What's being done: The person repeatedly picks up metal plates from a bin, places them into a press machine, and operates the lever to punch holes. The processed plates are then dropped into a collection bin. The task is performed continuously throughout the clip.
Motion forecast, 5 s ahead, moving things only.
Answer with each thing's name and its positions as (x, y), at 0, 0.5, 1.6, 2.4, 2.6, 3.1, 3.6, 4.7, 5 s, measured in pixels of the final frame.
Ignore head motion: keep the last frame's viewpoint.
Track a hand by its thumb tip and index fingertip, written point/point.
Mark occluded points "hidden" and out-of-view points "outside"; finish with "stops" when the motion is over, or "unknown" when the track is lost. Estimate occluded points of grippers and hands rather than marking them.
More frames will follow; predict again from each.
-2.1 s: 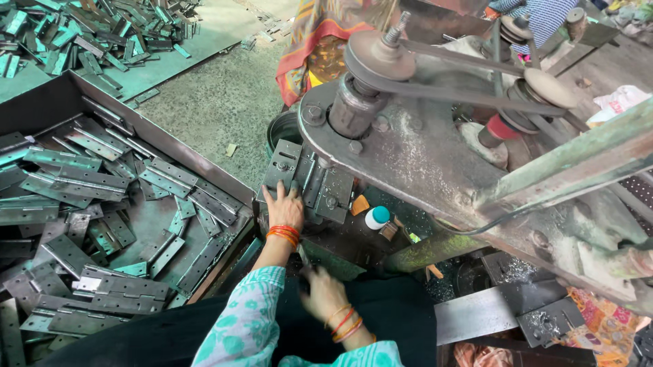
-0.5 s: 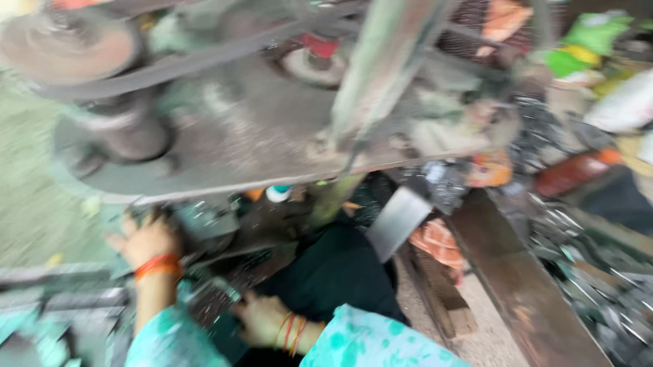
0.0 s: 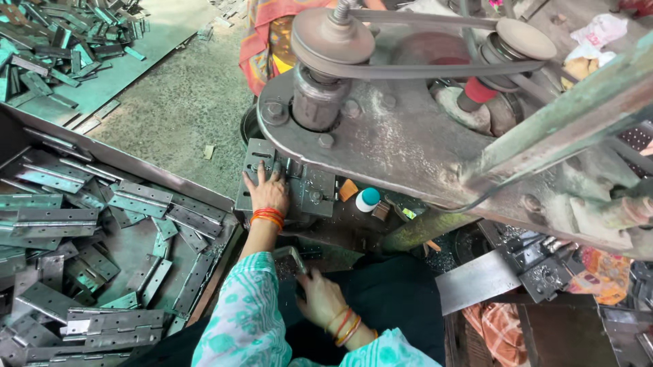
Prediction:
metal crank handle with black grip: (299, 262) (297, 257) (302, 257) (294, 263) (294, 263) (294, 262) (295, 262) (294, 267) (294, 281)
steel hinge plate: (281, 171) (282, 172) (280, 208) (276, 229) (272, 225) (279, 205) (281, 197) (282, 186) (280, 178)
left hand: (284, 185)/(281, 174) (286, 188)/(284, 181) (282, 236)/(280, 230) (246, 241)/(241, 229) (238, 236)/(239, 226) (271, 229)/(264, 210) (278, 222)/(279, 211) (280, 208)/(281, 197) (283, 202)/(283, 191)
right hand: (299, 304)/(298, 280) (298, 295)/(299, 271) (300, 288)/(302, 269) (295, 248)/(303, 229) (298, 235)/(304, 222) (299, 231)/(291, 219) (298, 300)/(297, 272) (299, 303)/(297, 277) (295, 317)/(293, 293)

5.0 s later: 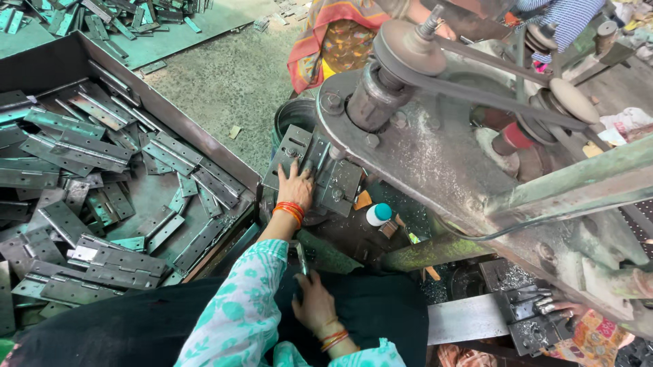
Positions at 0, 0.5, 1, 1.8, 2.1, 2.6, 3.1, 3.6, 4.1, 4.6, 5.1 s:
metal crank handle with black grip: (302, 261) (305, 247) (302, 252) (307, 242) (312, 238) (310, 244) (310, 232) (311, 237) (305, 252) (307, 241) (305, 242)
steel hinge plate: (163, 231) (163, 231) (163, 231) (174, 223) (185, 201) (198, 187) (302, 169) (304, 187) (310, 174) (310, 173) (314, 165)
left hand: (309, 186)/(312, 176) (312, 182)/(312, 173) (298, 188)/(294, 174) (166, 220)/(158, 196) (175, 216)/(181, 187) (196, 184)/(183, 157) (293, 166)/(292, 147) (294, 224)/(300, 194) (295, 206)/(302, 187) (293, 205)/(303, 189) (301, 199)/(306, 183)
right hand: (293, 295)/(297, 272) (301, 283)/(306, 262) (304, 282)/(310, 259) (306, 273)/(309, 256) (306, 272)/(309, 256) (296, 277)/(299, 259) (300, 266)/(305, 247) (298, 270)/(305, 249) (297, 284)/(301, 265) (300, 270)/(307, 253) (301, 279)/(305, 255)

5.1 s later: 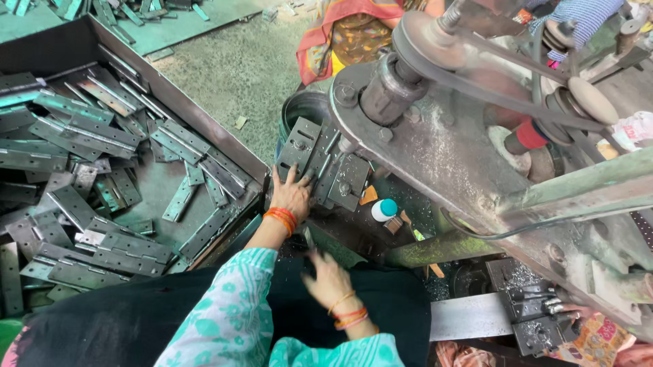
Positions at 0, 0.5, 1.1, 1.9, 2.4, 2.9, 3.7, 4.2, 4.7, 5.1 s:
metal crank handle with black grip: (309, 241) (308, 252) (305, 256) (305, 258) (307, 241) (319, 238) (321, 235) (314, 249) (304, 249) (304, 247)
steel hinge plate: (319, 163) (321, 158) (323, 157) (323, 151) (308, 181) (318, 182) (327, 181) (319, 175) (313, 171) (316, 163)
left hand: (305, 197)/(311, 181) (309, 190)/(311, 178) (315, 182)/(318, 171) (317, 172)/(317, 160) (296, 209)/(297, 200) (301, 205)/(309, 189) (304, 199)/(305, 175) (306, 202)/(309, 192) (308, 194)/(305, 186) (309, 192)/(307, 182)
right hand: (304, 277)/(309, 253) (300, 290)/(304, 268) (297, 293)/(301, 270) (296, 295)/(298, 273) (300, 273)/(306, 254) (308, 263)/(317, 247) (326, 216)/(325, 201) (307, 284)/(310, 261) (299, 286)/(303, 261) (300, 280)/(304, 258)

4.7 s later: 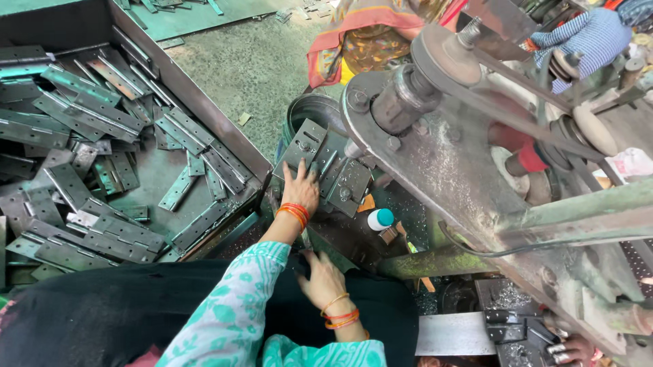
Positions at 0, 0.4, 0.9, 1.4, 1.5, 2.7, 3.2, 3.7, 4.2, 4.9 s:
metal crank handle with black grip: (307, 242) (307, 240) (306, 248) (307, 251) (305, 254) (310, 224) (303, 225) (306, 227) (313, 235) (311, 234)
steel hinge plate: (323, 165) (327, 158) (328, 155) (332, 152) (332, 151) hidden hidden hidden hidden hidden
steel hinge plate: (178, 190) (178, 190) (178, 190) (178, 190) (178, 190) (178, 190) (184, 178) (168, 182) (320, 178) (326, 165)
left hand: (316, 188)/(313, 179) (317, 186)/(316, 175) (320, 185)/(318, 178) (327, 174)/(326, 167) (326, 176)/(325, 168) (242, 176)/(231, 163) (174, 194)/(167, 182) (180, 194)/(157, 187) (308, 211)/(306, 182) (317, 205)/(328, 184)
right hand: (298, 278)/(304, 254) (300, 272)/(306, 250) (292, 285)/(300, 263) (295, 278)/(301, 258) (293, 283)/(298, 262) (315, 248)/(322, 230) (306, 249)/(311, 235) (307, 250)/(311, 236) (308, 253)/(313, 240) (302, 272)/(310, 249)

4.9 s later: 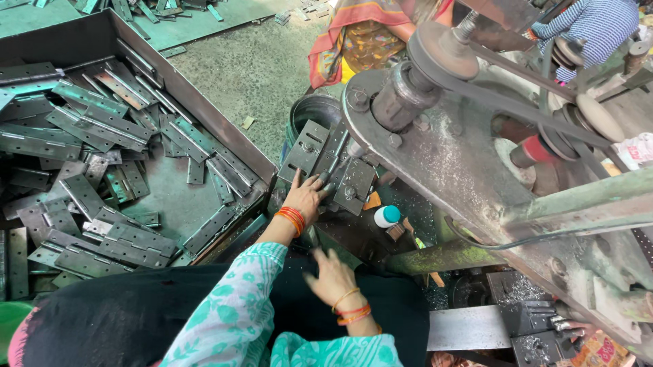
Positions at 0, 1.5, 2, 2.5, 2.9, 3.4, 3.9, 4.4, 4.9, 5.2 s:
metal crank handle with black grip: (313, 239) (311, 244) (316, 231) (309, 250) (311, 246) (310, 243) (310, 255) (314, 248) stops
steel hinge plate: (325, 169) (330, 157) (332, 152) (332, 147) (332, 146) (332, 148) (336, 146) (316, 188) (314, 197) (318, 205)
left hand: (318, 209)/(329, 188) (327, 177)/(325, 171) (322, 178)/(324, 169) (325, 172)/(324, 166) (324, 174)/(323, 168) (323, 175)/(322, 169) (328, 170)/(327, 162) (301, 220)/(301, 212) (301, 212)/(306, 196) (290, 198)/(289, 184)
right hand: (305, 277)/(313, 253) (307, 274)/(314, 254) (310, 258)/(318, 241) (301, 283)/(305, 264) (303, 281)/(310, 261) (305, 276)/(312, 256) (300, 291)/(305, 269) (303, 273)/(309, 255) (309, 261)/(318, 245) (336, 224)/(342, 210)

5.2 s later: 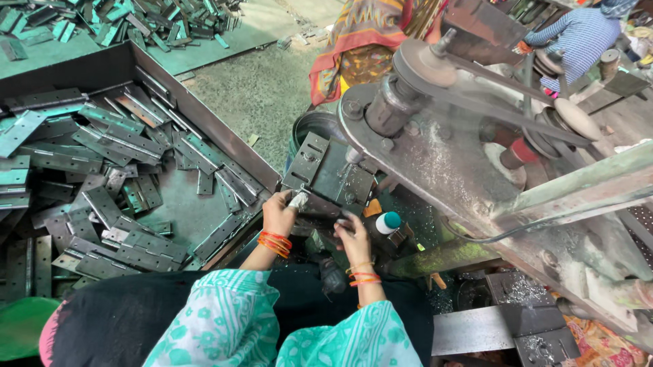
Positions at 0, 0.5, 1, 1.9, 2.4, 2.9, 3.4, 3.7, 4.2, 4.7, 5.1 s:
metal crank handle with black grip: (317, 243) (317, 243) (317, 243) (317, 243) (317, 243) (317, 243) (315, 236) (314, 237) (311, 246) (312, 253) (308, 255)
steel hinge plate: (318, 207) (336, 195) (335, 184) (327, 190) (313, 197) (309, 186) (318, 181) (323, 179) (321, 175) (326, 168) (327, 165)
left hand: (293, 203)/(292, 190) (296, 187)/(297, 165) (309, 218)/(321, 194) (307, 225)/(316, 206) (288, 214)/(289, 193) (304, 213)/(306, 196) (302, 205)/(316, 192) (302, 198)/(316, 191) (310, 199)/(313, 189) (315, 196)/(316, 186) (320, 189)/(321, 185)
right hand: (337, 228)/(343, 215) (343, 216)/(348, 218) (338, 221)/(340, 218) (341, 205)/(348, 204) (311, 224)/(309, 214) (312, 222)/(312, 213) (303, 270)/(308, 244) (308, 268)/(317, 247) (304, 282)/(309, 262) (303, 290)/(309, 271) (300, 291)/(305, 270)

